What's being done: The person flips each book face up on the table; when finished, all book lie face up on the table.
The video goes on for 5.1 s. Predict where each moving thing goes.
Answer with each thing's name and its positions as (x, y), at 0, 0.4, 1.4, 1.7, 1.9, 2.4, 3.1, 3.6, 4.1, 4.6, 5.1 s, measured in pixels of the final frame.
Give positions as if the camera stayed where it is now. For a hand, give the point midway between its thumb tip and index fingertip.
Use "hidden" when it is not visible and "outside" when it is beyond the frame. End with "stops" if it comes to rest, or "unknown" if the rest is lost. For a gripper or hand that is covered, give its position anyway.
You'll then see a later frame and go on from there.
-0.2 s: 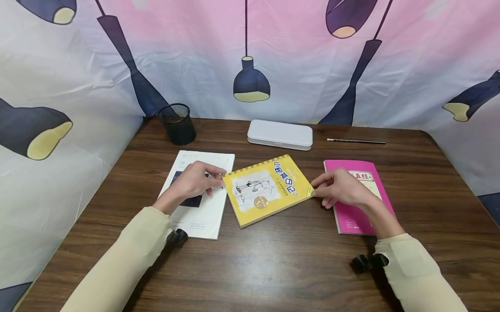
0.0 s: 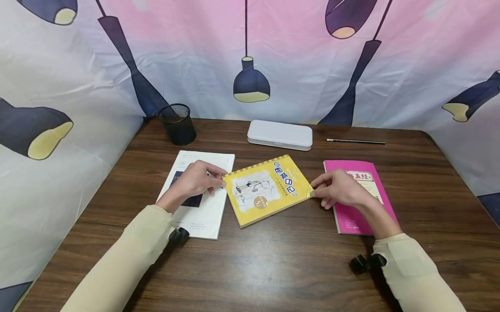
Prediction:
yellow book: (269, 189) (267, 190) (267, 201) (267, 201) (267, 200) (266, 197) (269, 191) stops
left hand: (218, 179) (218, 184) (216, 215) (218, 220) (223, 219) (228, 211) (234, 210) stops
right hand: (304, 193) (305, 192) (299, 179) (297, 176) (297, 173) (292, 169) stops

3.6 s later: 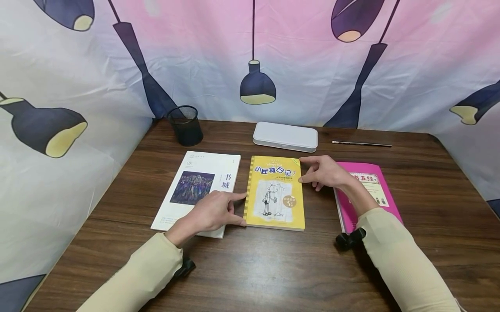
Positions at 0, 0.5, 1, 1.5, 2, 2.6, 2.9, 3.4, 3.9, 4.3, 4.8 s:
left hand: (241, 209) (241, 209) (241, 209) (242, 208) (270, 209) (331, 225) (350, 227) (344, 226) (341, 226) (339, 217) (339, 218)
right hand: (293, 170) (294, 171) (294, 171) (294, 170) (322, 153) (369, 168) (373, 169) (373, 169) (374, 169) (374, 169) (380, 169)

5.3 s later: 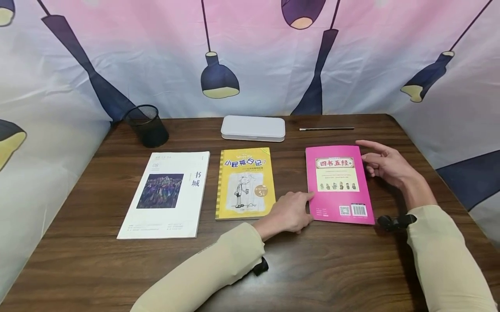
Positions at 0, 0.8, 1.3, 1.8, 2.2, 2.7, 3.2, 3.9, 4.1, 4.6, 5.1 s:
pink book: (338, 183) (340, 185) (341, 185) (339, 181) (338, 179) (339, 177) (343, 169) (336, 161) (332, 160) (328, 161) (328, 163)
left hand: (308, 204) (306, 205) (307, 207) (308, 207) (308, 207) (311, 205) (311, 199) (303, 191) (299, 190) (289, 167) (288, 168)
right hand: (354, 149) (359, 152) (358, 152) (359, 149) (359, 147) (361, 146) (364, 139) (363, 133) (363, 133) (362, 135) (359, 136)

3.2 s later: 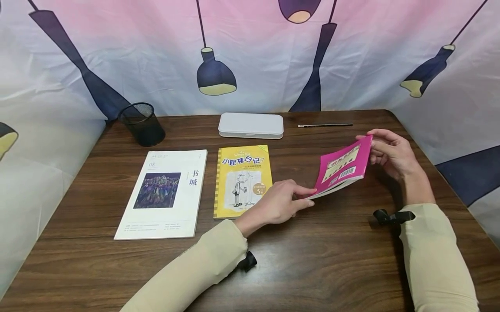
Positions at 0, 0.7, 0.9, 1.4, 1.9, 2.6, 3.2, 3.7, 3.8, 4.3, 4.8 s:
pink book: (342, 167) (335, 159) (332, 158) (327, 159) (327, 161) (322, 168) (313, 172) (310, 176) stops
left hand: (309, 197) (302, 190) (298, 188) (287, 165) (287, 166) (280, 174) (275, 182) (273, 185) (273, 185) (274, 189) (265, 179)
right hand: (363, 136) (362, 130) (362, 130) (361, 132) (358, 133) (347, 140) (332, 147) (327, 151) stops

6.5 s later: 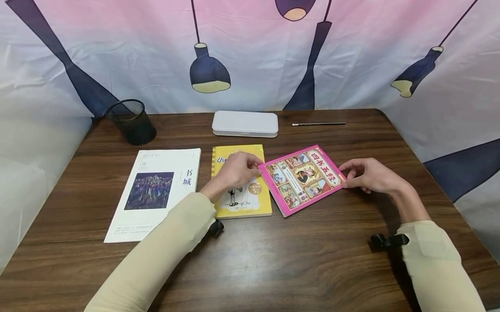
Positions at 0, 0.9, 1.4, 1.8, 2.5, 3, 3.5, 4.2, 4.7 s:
pink book: (303, 179) (302, 186) (305, 187) (307, 183) (310, 182) (310, 180) (311, 179) (314, 177) (316, 176)
left hand: (255, 169) (261, 188) (269, 195) (273, 196) (277, 199) (278, 197) (281, 197) (285, 198) (288, 197)
right hand: (336, 178) (333, 169) (330, 165) (325, 164) (324, 161) (323, 159) (323, 158) (323, 154) (323, 153)

